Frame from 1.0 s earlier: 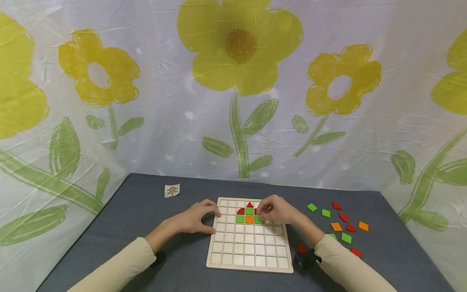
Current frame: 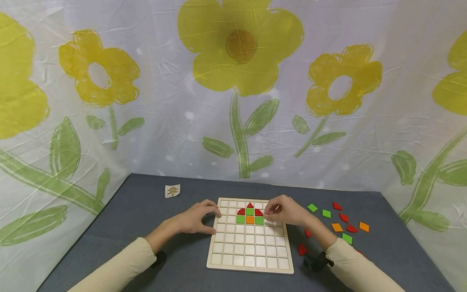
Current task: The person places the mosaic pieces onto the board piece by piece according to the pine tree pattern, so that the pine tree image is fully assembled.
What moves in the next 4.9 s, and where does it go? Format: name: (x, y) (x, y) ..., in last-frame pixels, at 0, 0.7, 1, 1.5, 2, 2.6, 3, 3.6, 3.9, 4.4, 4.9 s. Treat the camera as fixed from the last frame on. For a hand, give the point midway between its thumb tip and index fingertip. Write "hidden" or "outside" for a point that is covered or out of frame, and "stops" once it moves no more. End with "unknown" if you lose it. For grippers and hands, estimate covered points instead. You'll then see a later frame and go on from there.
red quarter-circle tile: (302, 250) (302, 250) (302, 250) (302, 250) (302, 250) (302, 249) (302, 249) (299, 246) (291, 239) (280, 232) (269, 225)
right hand: (260, 216) (278, 225) (285, 227) (292, 231) (297, 241) (295, 246) (297, 247) (295, 243) (286, 236) (273, 228) (263, 220)

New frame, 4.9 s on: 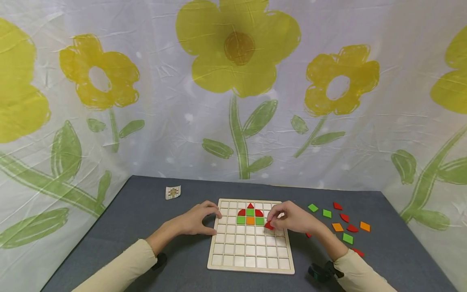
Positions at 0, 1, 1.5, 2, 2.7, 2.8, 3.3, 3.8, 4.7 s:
red quarter-circle tile: (269, 225) (249, 219) (236, 217) (233, 219) stops
right hand: (263, 221) (244, 214) (231, 213) (227, 214) (225, 217) (225, 217) (225, 217) (232, 215) (277, 218)

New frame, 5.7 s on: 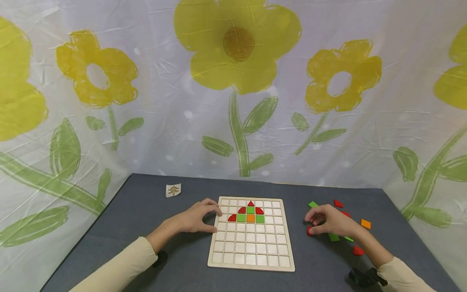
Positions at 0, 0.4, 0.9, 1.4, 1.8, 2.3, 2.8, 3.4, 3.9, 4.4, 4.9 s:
red quarter-circle tile: (309, 230) (310, 230) (310, 230) (311, 230) (308, 226) (302, 223) (294, 220) (282, 216) (274, 219) (269, 218) (269, 220)
right hand: (300, 225) (300, 229) (300, 230) (301, 231) (301, 224) (292, 222) (285, 218) (272, 214) (266, 213) (261, 214) (260, 216)

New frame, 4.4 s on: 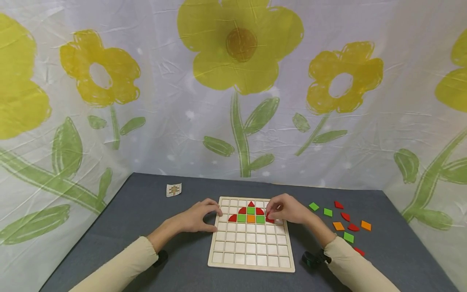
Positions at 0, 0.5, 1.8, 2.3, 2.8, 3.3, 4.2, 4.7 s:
right hand: (261, 214) (260, 216) (278, 218) (302, 218) (316, 224) (324, 231) (325, 237) (326, 237)

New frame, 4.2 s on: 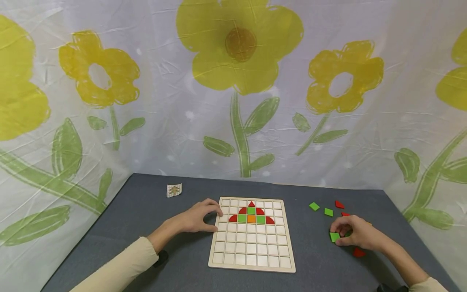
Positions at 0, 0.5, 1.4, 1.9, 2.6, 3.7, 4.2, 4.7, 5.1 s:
green square tile: (335, 237) (335, 237) (323, 233) (311, 232) (294, 231) (269, 227) (261, 225) (253, 226) (252, 226)
right hand: (326, 237) (326, 237) (316, 231) (304, 229) (286, 228) (262, 222) (255, 220) (247, 222) (246, 223)

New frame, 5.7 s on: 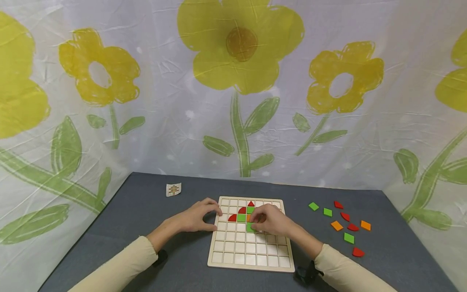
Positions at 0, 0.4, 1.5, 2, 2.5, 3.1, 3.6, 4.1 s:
right hand: (245, 224) (245, 225) (269, 220) (293, 218) (317, 211) (333, 203) (328, 201) (325, 203)

